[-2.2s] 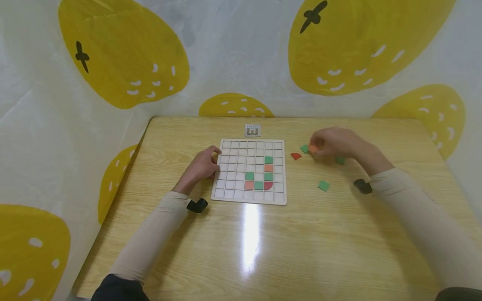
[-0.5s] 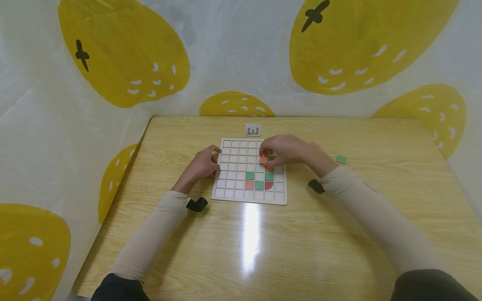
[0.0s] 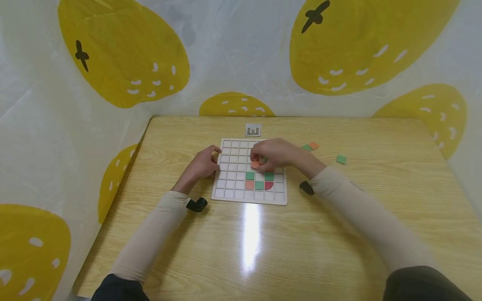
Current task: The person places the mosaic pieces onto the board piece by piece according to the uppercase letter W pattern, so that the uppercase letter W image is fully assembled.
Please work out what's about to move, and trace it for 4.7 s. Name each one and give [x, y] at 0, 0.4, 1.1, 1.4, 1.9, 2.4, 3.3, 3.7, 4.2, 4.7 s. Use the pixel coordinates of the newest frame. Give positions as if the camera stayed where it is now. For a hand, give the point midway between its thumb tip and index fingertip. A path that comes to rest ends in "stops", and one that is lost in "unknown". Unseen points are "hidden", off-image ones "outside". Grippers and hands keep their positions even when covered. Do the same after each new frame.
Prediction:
right hand: [261, 166] [257, 166] [256, 167] [259, 165] [275, 157] [293, 153] [318, 147] [320, 147] stops

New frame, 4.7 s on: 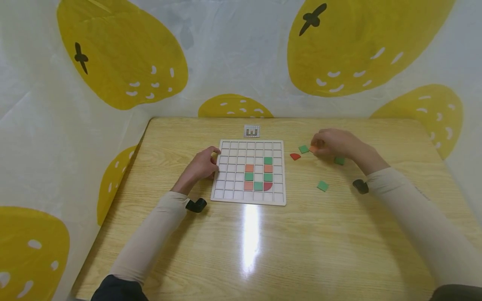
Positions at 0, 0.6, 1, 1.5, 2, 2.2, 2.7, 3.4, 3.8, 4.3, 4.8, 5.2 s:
orange square tile: [313, 149] [314, 149] [309, 149] [295, 150] [283, 152] [276, 154] [261, 158] [245, 161] [237, 164] [232, 167] stops
right hand: [320, 151] [321, 151] [315, 151] [301, 152] [287, 153] [282, 155] [266, 159] [249, 163] [242, 165] [236, 167] stops

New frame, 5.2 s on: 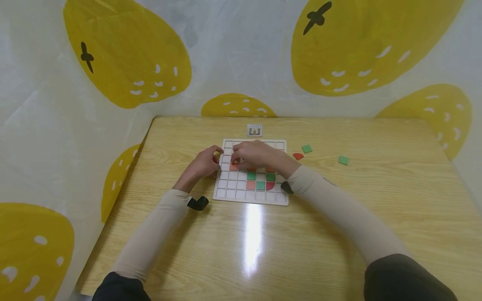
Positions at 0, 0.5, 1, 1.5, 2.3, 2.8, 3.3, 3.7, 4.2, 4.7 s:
right hand: [240, 167] [256, 161] [280, 156] [300, 155] [328, 156] [340, 158] [348, 162] stops

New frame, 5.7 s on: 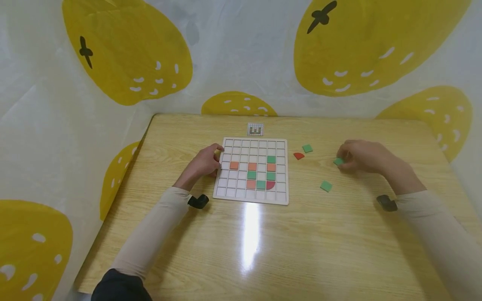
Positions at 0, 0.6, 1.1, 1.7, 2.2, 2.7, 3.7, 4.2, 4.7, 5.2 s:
green square tile: [338, 162] [331, 156] [317, 152] [294, 153] [282, 156] [269, 161] [247, 175] [243, 182] stops
right hand: [346, 164] [340, 158] [325, 153] [302, 154] [288, 158] [273, 164] [251, 177] [248, 184] [246, 186] [257, 178]

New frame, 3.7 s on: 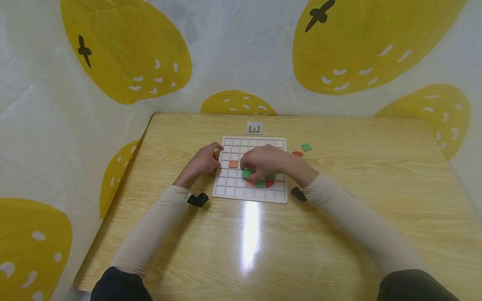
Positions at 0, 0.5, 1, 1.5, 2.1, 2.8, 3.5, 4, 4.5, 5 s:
green square tile: [246, 174] [242, 180] stops
right hand: [250, 176] [247, 182] [245, 184] [256, 176] [287, 159] [305, 158] stops

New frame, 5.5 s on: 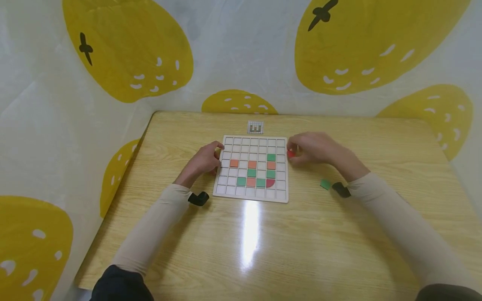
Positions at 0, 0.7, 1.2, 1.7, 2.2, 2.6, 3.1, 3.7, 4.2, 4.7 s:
red quarter-circle tile: [291, 154] [274, 155] [262, 161] [253, 166] [242, 171] [237, 176] [233, 179] stops
right hand: [297, 157] [279, 159] [267, 164] [256, 168] [246, 175] [241, 177] [238, 180] [238, 181] [239, 180] [252, 174]

